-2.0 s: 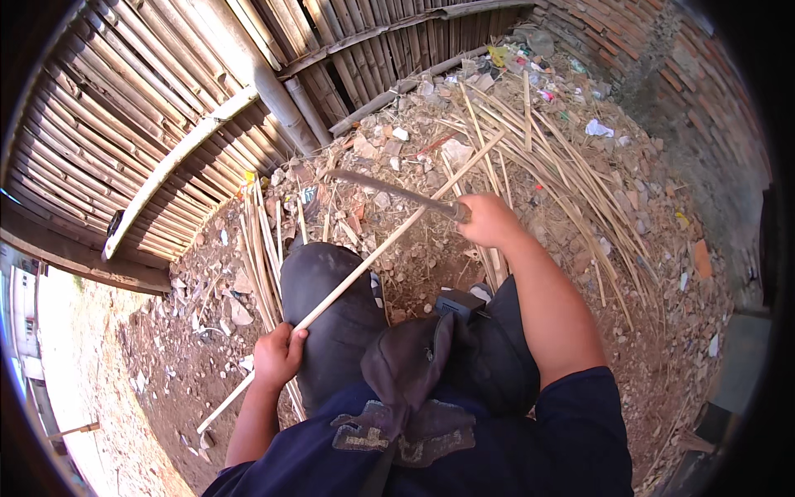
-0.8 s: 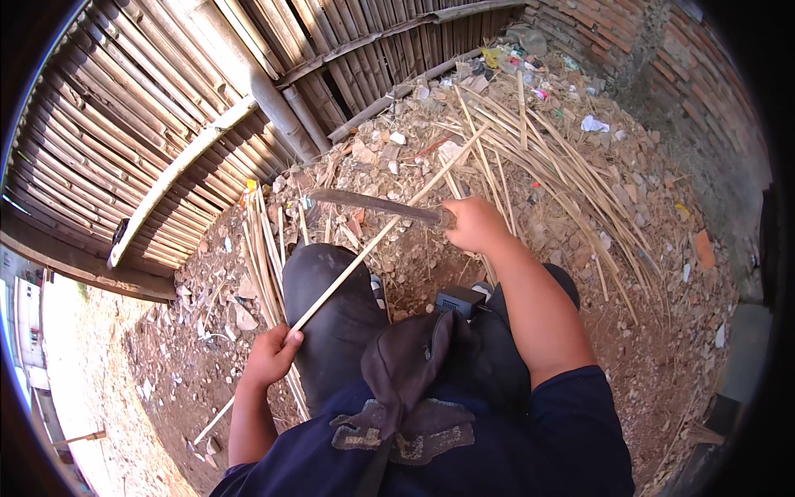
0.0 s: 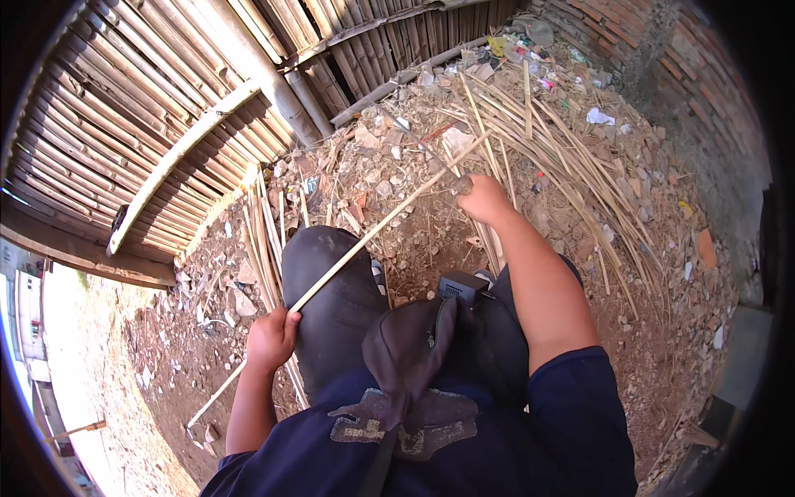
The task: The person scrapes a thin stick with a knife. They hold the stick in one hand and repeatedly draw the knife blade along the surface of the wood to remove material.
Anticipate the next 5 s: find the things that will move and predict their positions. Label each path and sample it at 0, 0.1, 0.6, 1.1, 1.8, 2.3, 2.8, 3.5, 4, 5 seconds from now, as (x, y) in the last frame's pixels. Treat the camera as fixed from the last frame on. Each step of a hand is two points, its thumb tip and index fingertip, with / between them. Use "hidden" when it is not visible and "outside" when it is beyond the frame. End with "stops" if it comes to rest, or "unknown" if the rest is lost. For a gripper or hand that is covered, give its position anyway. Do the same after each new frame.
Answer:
thin bamboo stick: (338, 266) (332, 272) (332, 262) (337, 268) (333, 269) (340, 264) (337, 266) (326, 269) stops
long-bladed knife: (430, 152) (433, 152) (393, 172) (388, 195) (408, 165) (398, 184) (430, 156) (404, 177) (386, 201) (416, 175)
right hand: (459, 206)/(459, 197) (462, 199)/(462, 188) (452, 208)/(451, 195) (458, 217)/(455, 206) (454, 207)/(454, 192) (466, 207)/(459, 188) (483, 198)/(482, 189) (457, 210)/(461, 192) (443, 221)/(445, 203) (454, 216)/(452, 203)

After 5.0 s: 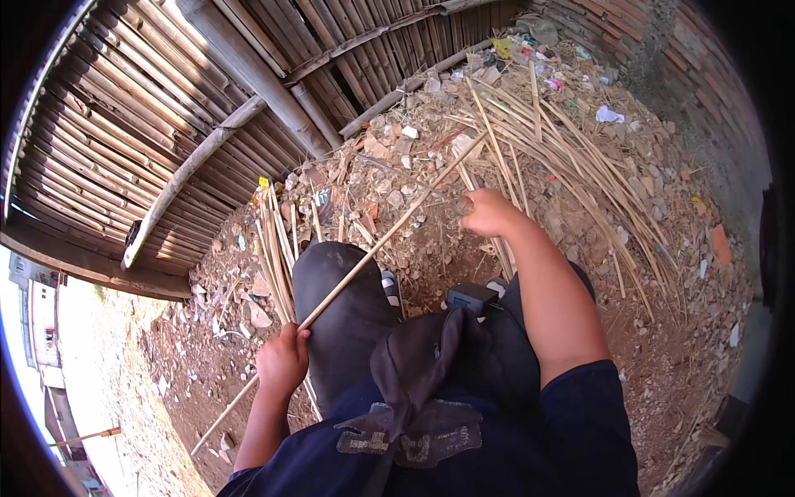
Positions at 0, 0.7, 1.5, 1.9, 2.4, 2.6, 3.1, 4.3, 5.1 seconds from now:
thin bamboo stick: (340, 287) (348, 276) (350, 266) (352, 266) (347, 272) (348, 270) (344, 271) (356, 284) (364, 267)
long-bladed knife: (426, 186) (395, 215) (379, 217) (381, 202) (387, 210) (405, 177) (396, 192) (426, 169) (437, 168)
left hand: (305, 334)/(295, 341) (302, 327)/(292, 336) (305, 325)/(296, 337) (304, 326)/(295, 338) (305, 325)/(295, 338) (305, 324)/(296, 337) (293, 345)/(285, 357) (305, 340)/(294, 351) (308, 335)/(298, 346)
right hand: (465, 226)/(463, 213) (466, 234)/(458, 218) (453, 228)/(447, 214) (451, 224)/(447, 212) (455, 227)/(456, 214) (452, 219)/(452, 203) (452, 226)/(453, 201) (469, 209)/(469, 196) (474, 214)/(474, 204)

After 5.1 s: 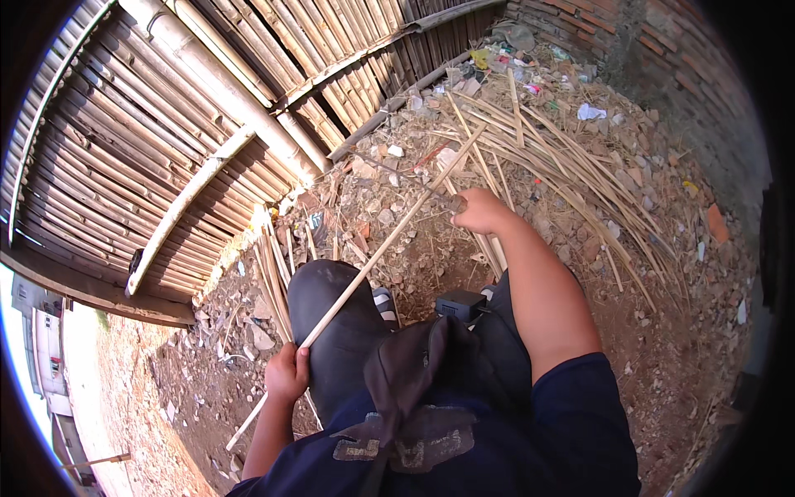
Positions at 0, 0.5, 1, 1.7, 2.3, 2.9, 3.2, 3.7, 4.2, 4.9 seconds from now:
thin bamboo stick: (354, 283) (346, 288) (339, 288) (347, 290) (343, 298) (338, 304) (345, 299) (342, 298) stops
long-bladed knife: (416, 183) (385, 213) (383, 201) (370, 220) (365, 234) (413, 200) (375, 217) (373, 218) (384, 195) (391, 192)
right hand: (456, 223)/(455, 214) (442, 233)/(441, 219) (438, 231)/(435, 218) (424, 242)/(424, 230) (429, 242)/(426, 229) (438, 233)/(439, 220) (432, 245)/(429, 230) (430, 240)/(429, 228) (438, 230)/(437, 216) (438, 226)/(436, 212)

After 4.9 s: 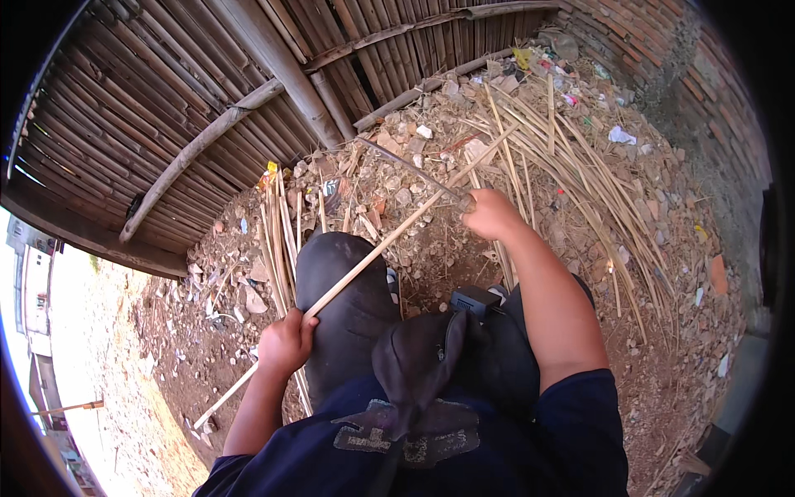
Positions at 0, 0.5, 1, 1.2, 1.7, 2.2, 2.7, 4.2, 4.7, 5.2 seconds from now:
thin bamboo stick: (356, 270) (354, 270) (350, 279) (348, 282) (341, 288) (352, 280) (353, 275) (350, 274) (355, 268) (352, 265)
long-bladed knife: (421, 174) (411, 179) (399, 199) (430, 190) (412, 195) (407, 191) (408, 198) (410, 195) (450, 168) (394, 195)
right hand: (464, 218)/(463, 203) (458, 227)/(460, 205) (458, 232)/(459, 213) (463, 231)/(465, 220) (458, 236)/(458, 223) (457, 229)/(460, 217) (461, 231)/(461, 216) (453, 234)/(459, 216) (468, 214)/(473, 198) (452, 227)/(453, 211)

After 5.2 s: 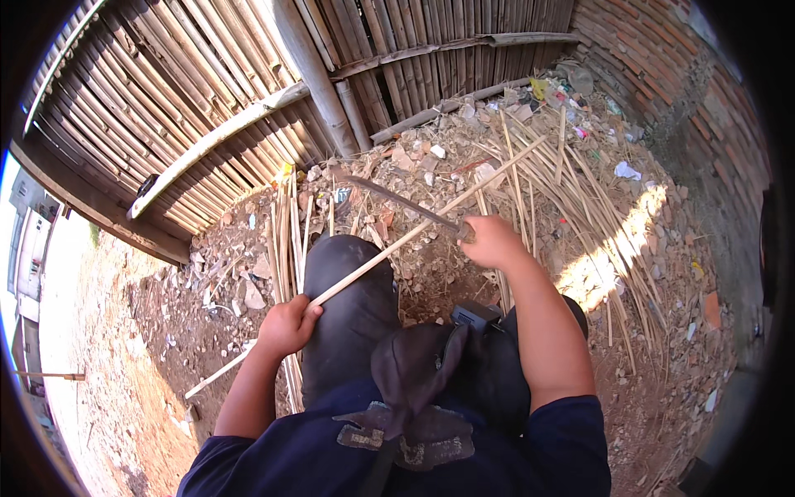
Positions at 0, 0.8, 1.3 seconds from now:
thin bamboo stick: (365, 267) (356, 280) (354, 284)

